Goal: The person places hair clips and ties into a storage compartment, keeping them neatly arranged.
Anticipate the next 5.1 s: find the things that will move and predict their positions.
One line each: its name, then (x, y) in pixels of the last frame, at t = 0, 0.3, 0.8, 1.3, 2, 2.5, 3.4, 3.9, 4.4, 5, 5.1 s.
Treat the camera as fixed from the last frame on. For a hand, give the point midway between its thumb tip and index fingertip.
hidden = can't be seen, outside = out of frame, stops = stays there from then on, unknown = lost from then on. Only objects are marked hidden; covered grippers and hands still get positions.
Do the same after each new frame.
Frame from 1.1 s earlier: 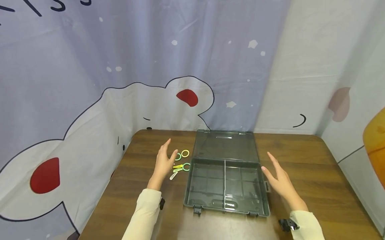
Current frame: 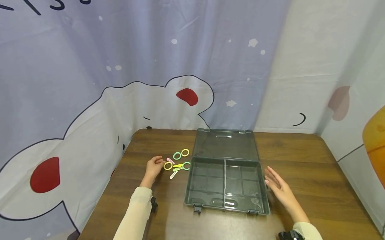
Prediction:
yellow hair tie: (168, 166) (168, 166) (168, 166) (169, 166) (169, 165) (175, 159) (200, 153) (213, 159) (218, 164) (219, 168) (219, 169)
left hand: (162, 159) (163, 162) (165, 164) (165, 165) (165, 162) (171, 156) (195, 151) (208, 156) (213, 161) (215, 166) (215, 166)

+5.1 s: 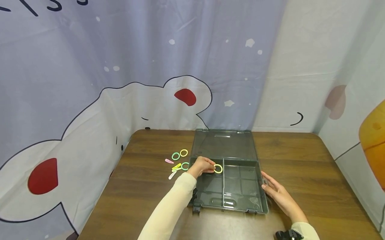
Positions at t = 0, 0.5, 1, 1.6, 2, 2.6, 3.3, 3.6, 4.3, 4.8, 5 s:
left hand: (213, 166) (213, 168) (212, 167) (201, 155) (190, 148) (180, 145) (181, 151) (181, 152) (180, 155) (182, 151) (183, 149)

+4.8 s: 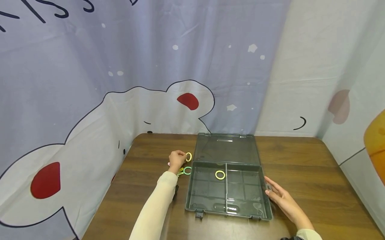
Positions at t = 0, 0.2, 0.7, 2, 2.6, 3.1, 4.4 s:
yellow hair tie: (188, 157) (190, 154) (198, 151) (217, 164) (216, 169) (216, 171) (216, 174)
left hand: (184, 155) (186, 153) (194, 150) (213, 163) (213, 167) (212, 168) (209, 166)

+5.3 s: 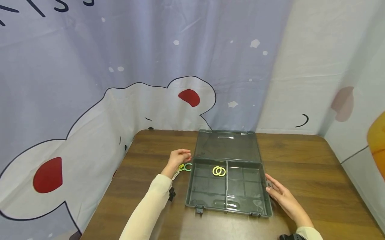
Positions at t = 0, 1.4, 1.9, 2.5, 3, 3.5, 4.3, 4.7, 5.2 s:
green hair tie: (188, 167) (188, 167) (187, 165) (189, 160) (201, 157) (212, 162) (212, 168) stops
left hand: (189, 153) (184, 164) (183, 162) (186, 157) (196, 154) (206, 160) (206, 166) stops

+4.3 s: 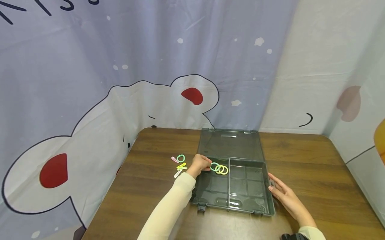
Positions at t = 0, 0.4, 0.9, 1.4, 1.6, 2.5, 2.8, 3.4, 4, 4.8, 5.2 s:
green hair tie: (181, 158) (181, 158) (181, 158) (181, 158) (181, 158) (181, 158) (181, 158) (182, 159) (182, 160) (189, 155) (200, 154)
left hand: (209, 164) (209, 165) (208, 165) (207, 161) (204, 157) (178, 150) (176, 154) (177, 156) (178, 158) (186, 152) (195, 153)

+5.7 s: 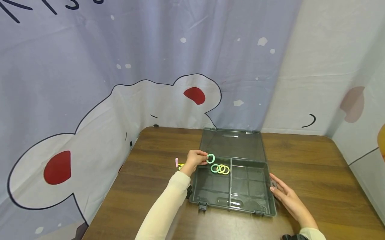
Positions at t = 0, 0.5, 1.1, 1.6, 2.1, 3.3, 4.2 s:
green hair tie: (211, 159) (211, 163) (210, 166) stops
left hand: (206, 157) (207, 161) (206, 163) (204, 160) (196, 153) (175, 161) (178, 159)

